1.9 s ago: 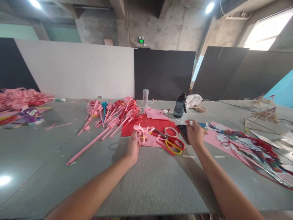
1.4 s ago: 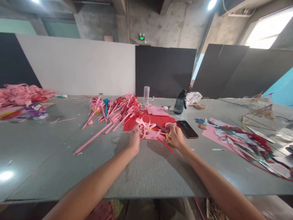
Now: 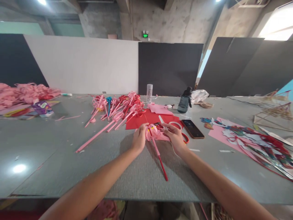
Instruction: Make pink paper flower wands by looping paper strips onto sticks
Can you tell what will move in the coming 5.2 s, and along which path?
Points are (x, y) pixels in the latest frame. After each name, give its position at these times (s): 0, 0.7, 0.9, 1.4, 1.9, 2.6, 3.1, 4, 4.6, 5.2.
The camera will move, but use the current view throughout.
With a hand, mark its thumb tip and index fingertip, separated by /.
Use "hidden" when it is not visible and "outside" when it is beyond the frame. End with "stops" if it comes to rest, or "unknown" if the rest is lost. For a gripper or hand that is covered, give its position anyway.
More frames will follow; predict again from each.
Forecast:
white strip of double-sided tape: (162, 122) (155, 127) (154, 128) (153, 129) (152, 131) (150, 131) (148, 139) (155, 127) (155, 131) (157, 128)
left hand: (144, 125)/(149, 125) (151, 129)/(151, 123) (151, 128)/(151, 127) (150, 128)/(151, 132) (154, 130)/(153, 135) (152, 129)/(152, 132) (159, 135)/(160, 136) (151, 123)/(152, 128) (150, 131)/(146, 140) (151, 131)/(148, 136)
right hand: (162, 130)/(162, 126) (160, 131)/(161, 133) (159, 132)/(159, 131) (157, 134)/(159, 141) (155, 137)/(158, 142) (158, 135)/(157, 137) (160, 137)/(157, 139) (166, 130)/(161, 128) (163, 132)/(162, 135) (167, 128)/(164, 128)

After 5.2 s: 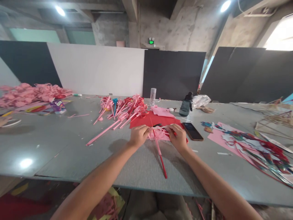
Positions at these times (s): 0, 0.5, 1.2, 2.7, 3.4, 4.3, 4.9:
white strip of double-sided tape: (158, 128) (160, 129) (159, 131) (159, 123) (161, 125) (157, 122) (161, 120)
left hand: (153, 129)/(150, 134) (154, 130)/(154, 131) (159, 134)/(159, 134) (160, 132)/(158, 133) (161, 132)/(159, 136) (148, 120)/(148, 121) (156, 128)/(155, 125)
right hand: (168, 128)/(165, 128) (167, 129)/(165, 127) (162, 133)/(160, 134) (160, 132)/(158, 131) (159, 131)/(159, 133) (166, 128)/(167, 130) (163, 129)/(164, 131)

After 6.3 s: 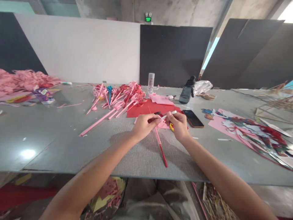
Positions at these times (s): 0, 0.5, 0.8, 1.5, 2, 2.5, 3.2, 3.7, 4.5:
white strip of double-sided tape: (168, 115) (161, 113) (159, 118) (160, 116) (161, 115) (162, 119) (160, 121) (159, 122) (161, 120)
left hand: (163, 119)/(161, 121) (153, 117)/(153, 119) (156, 120)/(155, 120) (155, 118)/(154, 117) (153, 117)/(153, 116) (157, 121)/(160, 121) (159, 122)/(160, 123) (155, 124)/(157, 127) (157, 123)/(162, 121)
right hand: (167, 112)/(167, 120) (188, 103)/(182, 108) (158, 121)/(160, 123) (165, 117)/(164, 117) (166, 115)/(166, 114) (160, 119)/(162, 120) (160, 120)/(162, 123) (161, 122)/(159, 126) (163, 120)/(163, 122)

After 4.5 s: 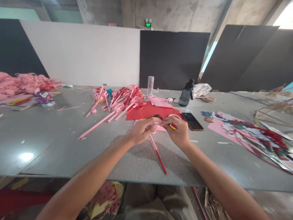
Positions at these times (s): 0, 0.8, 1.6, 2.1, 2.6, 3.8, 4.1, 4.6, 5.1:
white strip of double-sided tape: (160, 123) (158, 120) (162, 108) (161, 107) (149, 111) (158, 124) (158, 122) (124, 113) (124, 116)
left hand: (157, 126)/(161, 124) (150, 120)/(147, 122) (131, 106)/(128, 107) (139, 108)/(140, 109) (149, 111)/(154, 114) (157, 127)/(156, 127) (157, 122)/(150, 128) (134, 116)/(135, 118) (141, 123)/(144, 121)
right hand: (162, 123)/(162, 125) (165, 121)/(167, 121) (176, 111)/(178, 110) (176, 112)/(176, 112) (159, 123)/(159, 124) (160, 125)/(158, 126) (164, 123)/(162, 129) (166, 118)/(166, 118) (165, 120)/(164, 121)

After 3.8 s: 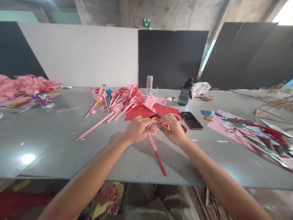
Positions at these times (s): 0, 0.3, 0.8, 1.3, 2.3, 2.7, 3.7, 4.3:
white strip of double-sided tape: (156, 124) (156, 122) (123, 113) (123, 116) (123, 122) stops
left hand: (155, 127)/(154, 126) (155, 122)/(149, 128) (133, 117)/(134, 118) (140, 123)/(143, 121) (149, 120)/(147, 123) (151, 118)/(149, 119) (155, 122)/(155, 123) (157, 125)/(155, 124)
right hand: (158, 125)/(157, 126) (162, 123)/(160, 128) (165, 117)/(164, 118) (164, 120)/(163, 120) (161, 127)/(161, 127) (158, 126)/(157, 127) (157, 127)/(155, 127) (155, 127)/(155, 128)

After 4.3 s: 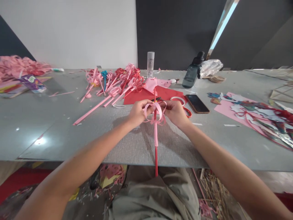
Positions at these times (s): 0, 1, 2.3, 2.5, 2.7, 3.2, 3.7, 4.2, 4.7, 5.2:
pink paper flower wand with red stick: (156, 125) (157, 126) (160, 125) (160, 126) (160, 126) (159, 127) (160, 120) (161, 119) (161, 120) (164, 122)
left hand: (158, 107)/(156, 107) (160, 108)/(156, 104) (160, 106)/(157, 106) (160, 107)/(158, 106) (159, 106)/(158, 108) (161, 107)/(158, 106) (153, 98)/(152, 103) (153, 100)/(152, 99) (153, 100)/(152, 102) (156, 101)/(156, 103)
right hand: (156, 109)/(156, 112) (160, 107)/(163, 103) (160, 107)/(162, 100) (159, 107)/(162, 101) (160, 107)/(161, 104) (164, 106)/(164, 113) (165, 102)/(170, 102) (166, 101)/(173, 92) (158, 106)/(168, 97) (160, 107)/(168, 97)

